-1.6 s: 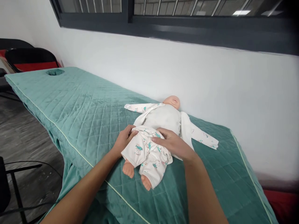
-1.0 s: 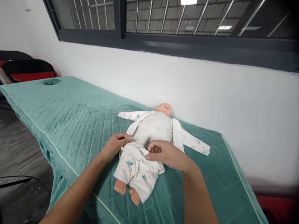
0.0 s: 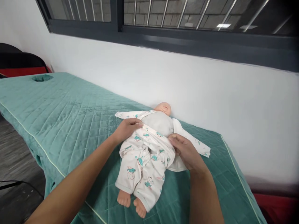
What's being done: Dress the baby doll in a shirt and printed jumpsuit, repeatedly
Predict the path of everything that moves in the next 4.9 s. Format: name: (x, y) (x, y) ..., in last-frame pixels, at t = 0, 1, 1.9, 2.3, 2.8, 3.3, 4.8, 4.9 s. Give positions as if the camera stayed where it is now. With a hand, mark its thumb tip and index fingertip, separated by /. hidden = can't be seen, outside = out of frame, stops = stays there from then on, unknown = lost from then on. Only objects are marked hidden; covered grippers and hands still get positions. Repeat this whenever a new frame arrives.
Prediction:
white printed baby shirt: (178, 129) (178, 129) (130, 122) (131, 122) (144, 119) (173, 124) stops
left hand: (143, 124)/(142, 127) (137, 126)/(138, 125) (122, 116)/(119, 118) (121, 120)/(120, 116) (141, 112)/(141, 111) (153, 121)/(152, 122) (140, 128)/(137, 131) (138, 133)/(138, 131)
right hand: (169, 137)/(169, 142) (168, 142)/(170, 144) (165, 144)/(169, 145) (167, 142)/(169, 145) (167, 143)/(170, 146) (169, 141)/(172, 145) (167, 145)/(168, 139) (166, 144)/(167, 138)

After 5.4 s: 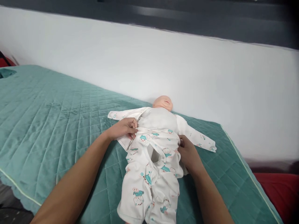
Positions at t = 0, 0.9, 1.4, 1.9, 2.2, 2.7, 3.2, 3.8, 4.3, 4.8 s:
baby doll: (159, 120) (160, 118) (160, 119) (161, 114) stops
white printed baby pants: (152, 171) (157, 171) (154, 171) (154, 172) (153, 172) (153, 174) (153, 164) (153, 168) (155, 162) (155, 161)
left hand: (139, 132)/(135, 129) (141, 133)/(140, 130) (141, 132)/(141, 136) (141, 131)/(142, 127) (144, 130)/(147, 125) (150, 125)/(150, 128) (155, 115)/(152, 120) (145, 125)/(143, 126) (142, 132)/(142, 129) (140, 123)/(139, 120)
right hand: (173, 145)/(172, 139) (171, 144)/(169, 132) (172, 144)/(171, 139) (181, 136)/(181, 134) (174, 136)/(175, 132) (170, 136)/(174, 137) (174, 123)/(177, 127) (177, 126)/(179, 128) (176, 129)/(177, 130) (179, 125)/(182, 134)

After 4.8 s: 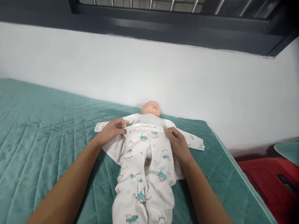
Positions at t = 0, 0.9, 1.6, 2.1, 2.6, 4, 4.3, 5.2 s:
left hand: (127, 132)/(126, 129) (133, 130)/(132, 132) (129, 138)/(133, 137) (135, 139)/(142, 136) unknown
right hand: (166, 129)/(170, 138) (166, 137)/(167, 138) (165, 142)/(167, 143) (163, 143)/(160, 140) (161, 141)/(157, 137) (159, 136)/(156, 134) unknown

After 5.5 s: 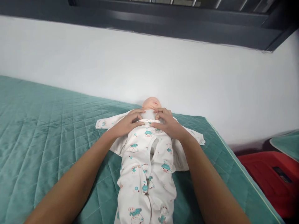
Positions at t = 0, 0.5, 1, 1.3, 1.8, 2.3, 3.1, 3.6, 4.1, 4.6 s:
white printed baby pants: (148, 167) (147, 159) (146, 164) (144, 165) (147, 165) (142, 175) (148, 183) (144, 176) (148, 173) (151, 177)
left hand: (144, 122)/(141, 123) (143, 110)/(140, 113) (141, 114)/(147, 113) (132, 124)/(138, 118) outside/(122, 213) outside outside (113, 177)/(118, 165) (133, 170)/(139, 162) (135, 165)/(137, 162)
right hand: (151, 124)/(157, 123) (151, 111)/(158, 115) (161, 121)/(157, 117) (171, 147)/(167, 134) outside outside outside (178, 196)/(169, 183) (167, 172)/(158, 169) (176, 180)/(169, 187)

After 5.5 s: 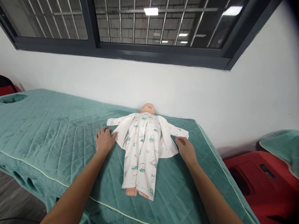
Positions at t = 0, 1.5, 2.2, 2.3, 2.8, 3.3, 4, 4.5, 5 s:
white printed baby shirt: (164, 136) (138, 127) (138, 121) (141, 121) (147, 126) (147, 128) stops
left hand: (116, 133)/(112, 131) (113, 131)/(112, 133) (143, 129)/(142, 135) (147, 132)/(145, 136) (142, 116)/(143, 121) (147, 111)/(149, 114) (148, 112)/(149, 113) (148, 112)/(150, 113) (149, 115)/(149, 111)
right hand: (176, 139)/(175, 139) (145, 125)/(147, 130) (144, 115)/(137, 113) (147, 114)/(140, 113) (157, 110)/(155, 112) (154, 114)/(153, 116) (150, 114)/(149, 113) (148, 116)/(150, 114) (147, 117)/(150, 114)

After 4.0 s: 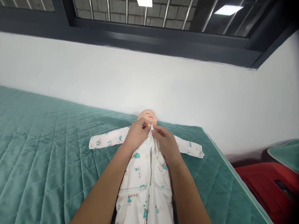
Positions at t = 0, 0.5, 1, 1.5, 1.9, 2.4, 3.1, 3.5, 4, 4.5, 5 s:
white printed baby shirt: (149, 159) (149, 159) (148, 159) (148, 159) (144, 158) (146, 163) (148, 164) (148, 164) (145, 165) stops
left hand: (149, 126)/(151, 127) (149, 126)/(152, 128) (150, 130)/(151, 125) (148, 129)/(152, 129) (148, 128)/(149, 128) (146, 134)/(148, 136) (150, 141)/(149, 143) (152, 143)/(150, 142) (153, 146)/(148, 140) (147, 143)/(148, 141) (148, 153)/(146, 155)
right hand: (152, 129)/(151, 127) (150, 133)/(151, 129) (148, 135)/(151, 128) (149, 135)/(151, 126) (154, 144)/(154, 138) (155, 146)/(154, 142) (156, 143)/(154, 143) (152, 146)/(151, 142) (146, 150)/(149, 143) (146, 151)/(149, 143) (146, 163)/(156, 166)

